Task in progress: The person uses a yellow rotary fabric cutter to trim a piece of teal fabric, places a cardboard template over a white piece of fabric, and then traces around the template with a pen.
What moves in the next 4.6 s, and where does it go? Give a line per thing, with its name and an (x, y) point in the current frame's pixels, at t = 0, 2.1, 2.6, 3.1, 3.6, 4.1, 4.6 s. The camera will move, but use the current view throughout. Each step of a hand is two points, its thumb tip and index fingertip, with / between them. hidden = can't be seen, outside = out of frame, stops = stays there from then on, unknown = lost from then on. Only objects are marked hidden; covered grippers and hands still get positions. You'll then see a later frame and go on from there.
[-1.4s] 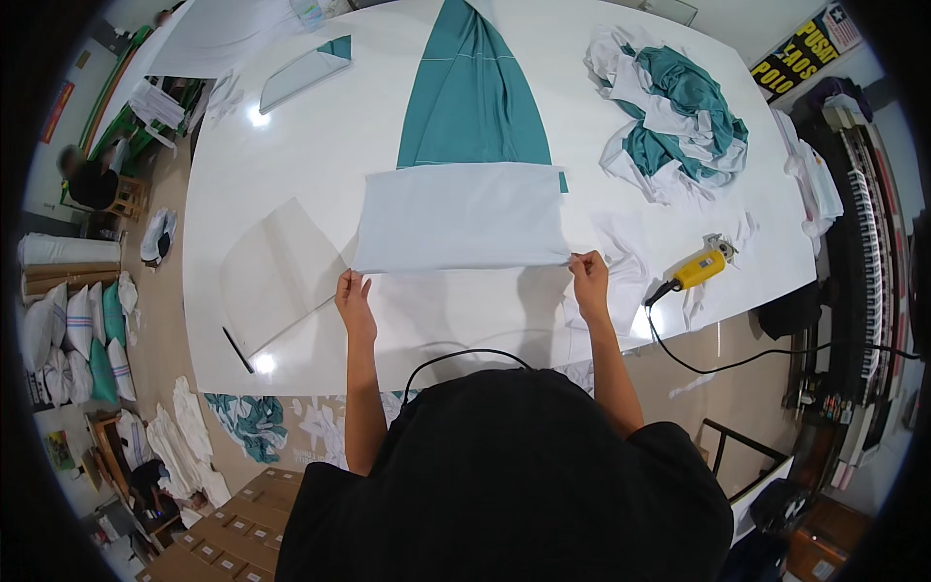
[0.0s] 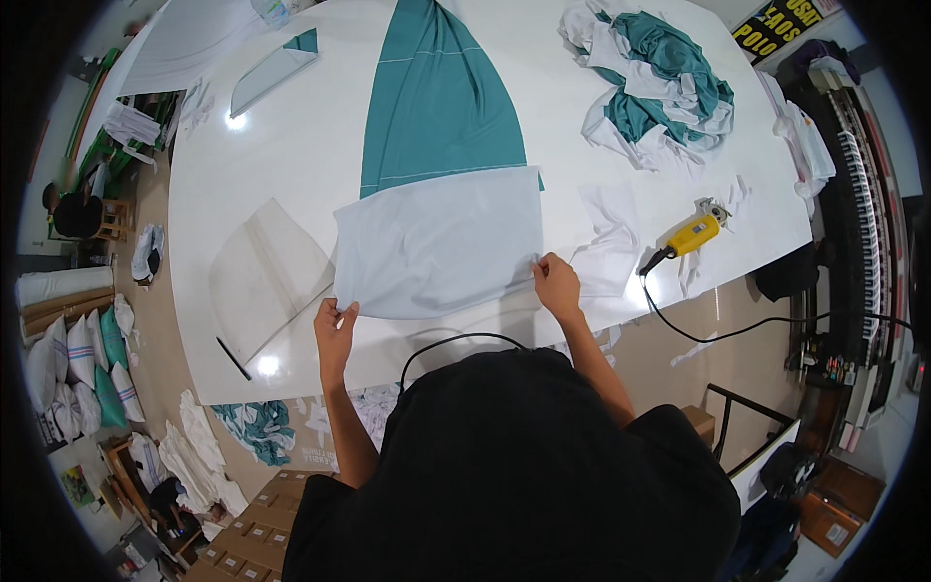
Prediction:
teal and pale grey fabric: (439, 211) hidden (418, 168) (423, 182) (435, 206) (432, 237) (421, 248)

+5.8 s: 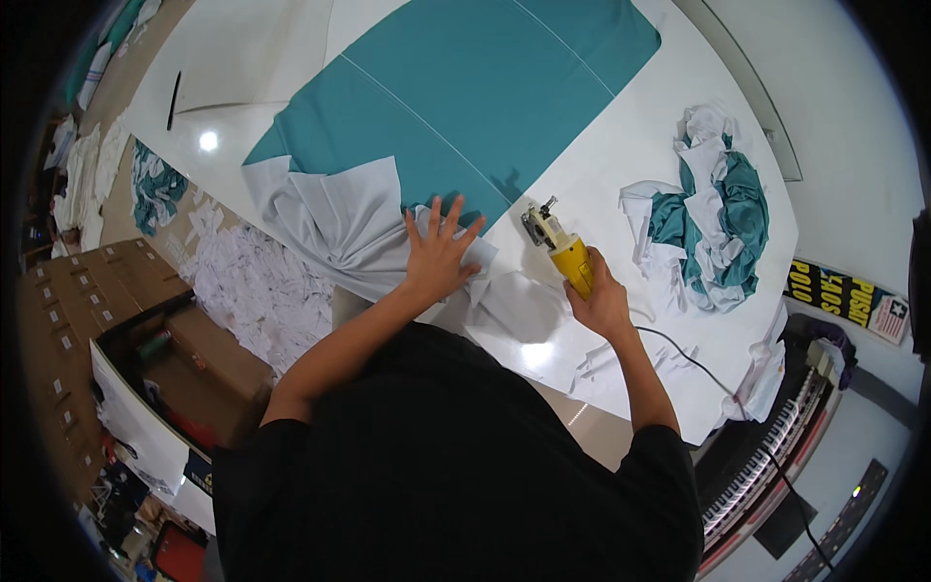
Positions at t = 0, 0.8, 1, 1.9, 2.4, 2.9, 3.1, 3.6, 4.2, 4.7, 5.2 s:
teal and pale grey fabric: (400, 167) (399, 172) (399, 173) (389, 174) (387, 169) (383, 173) (382, 173) (378, 175) (373, 178) (364, 186) (377, 182)
yellow rotary fabric cutter: (570, 259) (554, 236) (549, 232) (513, 193) (485, 163) (449, 132) (437, 121) (403, 91) (368, 63) (351, 50) (574, 192)
right hand: (571, 288)/(591, 248) (558, 261)/(575, 223) (555, 258)/(571, 219) (527, 219)/(541, 179) (505, 193)/(520, 150) (475, 158)/(488, 119) (464, 148)/(477, 109) (434, 116)/(447, 80) (399, 86)/(413, 57) (378, 69)/(398, 40) (563, 198)/(588, 189)

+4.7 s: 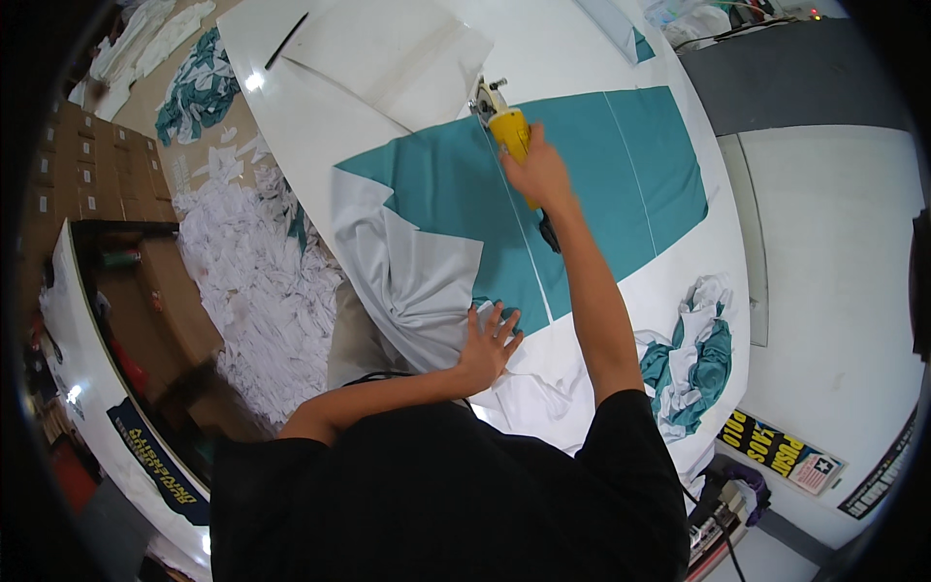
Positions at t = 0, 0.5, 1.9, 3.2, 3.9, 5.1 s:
teal and pale grey fabric: (433, 244) (452, 251) (446, 269) (441, 258) (446, 255) (442, 249)
yellow rotary fabric cutter: (509, 132) (609, 336) (564, 446) (581, 447) stops
left hand: (506, 370)/(519, 335) (505, 325)/(506, 298) (513, 175)/(522, 156) (447, 143)/(446, 141) (463, 139)/(459, 135) (464, 118)/(467, 110)
right hand: (506, 153)/(532, 134) (594, 331)/(610, 327) (560, 440)/(556, 440) (511, 359)/(520, 358) (526, 343)/(528, 347) (538, 328)/(539, 331)

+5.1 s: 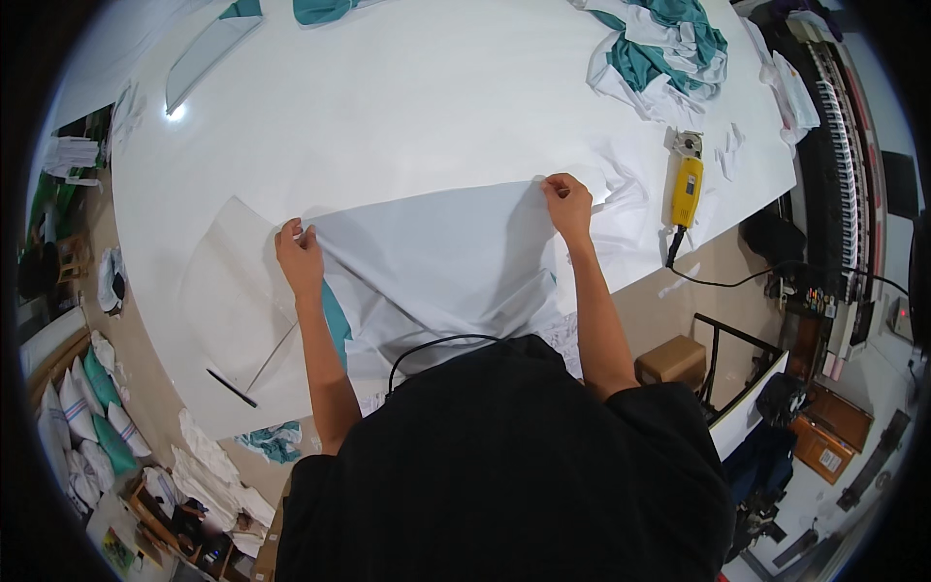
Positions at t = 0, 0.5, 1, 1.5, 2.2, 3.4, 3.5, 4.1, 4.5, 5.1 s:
teal and pale grey fabric: (436, 269) (434, 266) (422, 211) (378, 122) (425, 159) (425, 136) stops
left hand: (308, 228)/(300, 222) (311, 227)/(304, 221) (221, 189)/(219, 183) (170, 241)/(162, 229) (264, 138)/(262, 137) (318, 225)/(304, 223) (320, 230)/(306, 229) (329, 238)/(320, 241) (337, 243)/(330, 243) (335, 244)/(326, 249)
right hand: (545, 184)/(548, 181) (544, 185)/(547, 181) (615, 100)/(618, 95) (655, 101)/(660, 95) (599, 52)/(604, 50) (567, 165)/(571, 164) (564, 171)/(569, 169) (552, 167)/(559, 166) (550, 170)/(557, 172) (556, 172)/(560, 184)

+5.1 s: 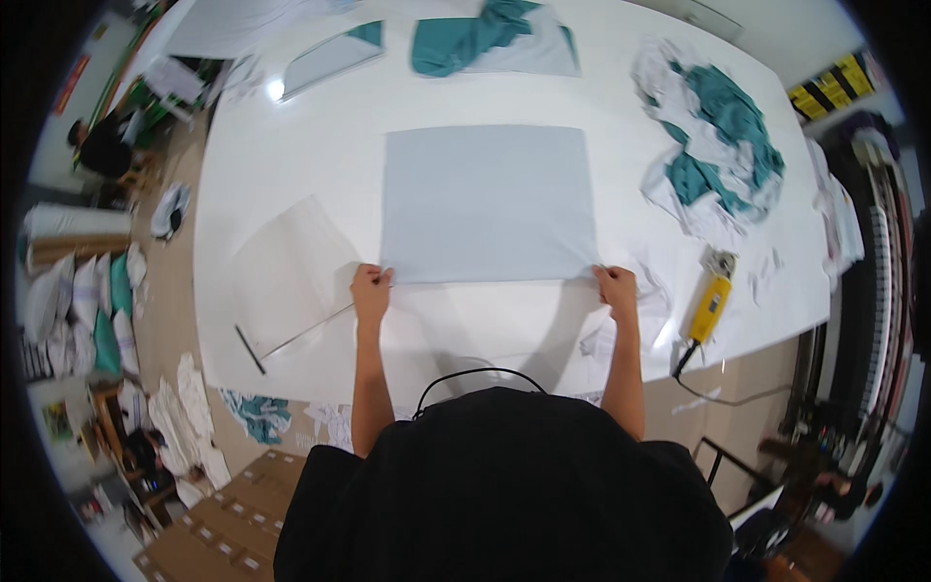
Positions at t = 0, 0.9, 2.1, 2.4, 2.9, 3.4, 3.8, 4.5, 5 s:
cardboard template: (294, 274) (285, 277) (314, 267) (334, 227) (504, 210) stops
left hand: (388, 270)/(378, 271) (349, 261)/(339, 262) (305, 309)/(279, 332) (288, 296)/(298, 297) (431, 251)/(417, 250) (433, 262)/(420, 269) (426, 263)/(413, 273) stops
right hand: (594, 266)/(596, 278) (616, 271)/(622, 280) (347, 234)/(359, 224) (370, 200)/(373, 198) (574, 201)/(585, 195) (569, 204)/(579, 196) (568, 212)/(576, 199) (578, 243)/(585, 224) (584, 288)/(590, 270)

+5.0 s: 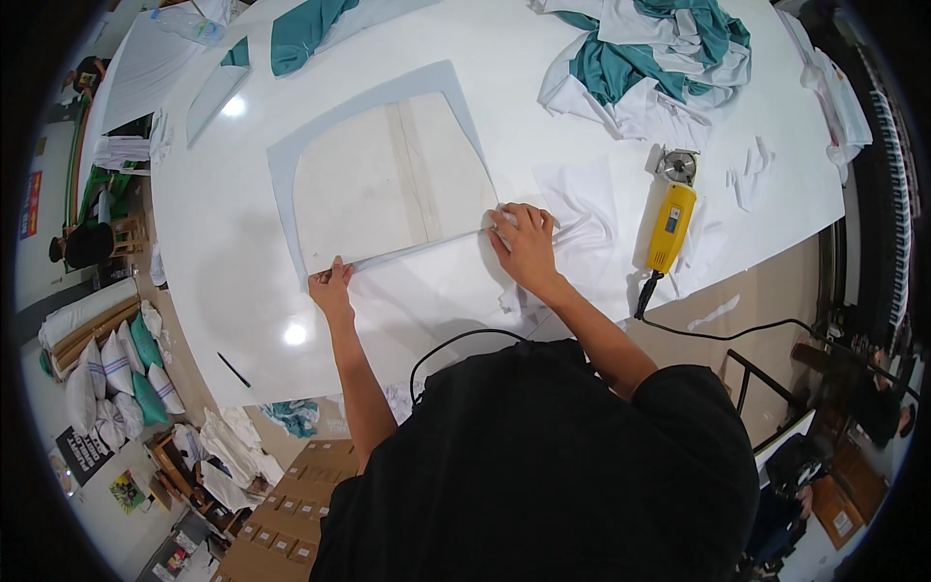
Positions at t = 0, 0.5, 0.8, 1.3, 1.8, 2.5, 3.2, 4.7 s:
right hand: (494, 235)/(494, 214) (515, 227)/(498, 213) (521, 224)/(500, 213) (518, 225)/(498, 215) (516, 225)/(498, 215) (500, 227)/(498, 215) (498, 227)/(502, 207) (500, 218)/(500, 201)

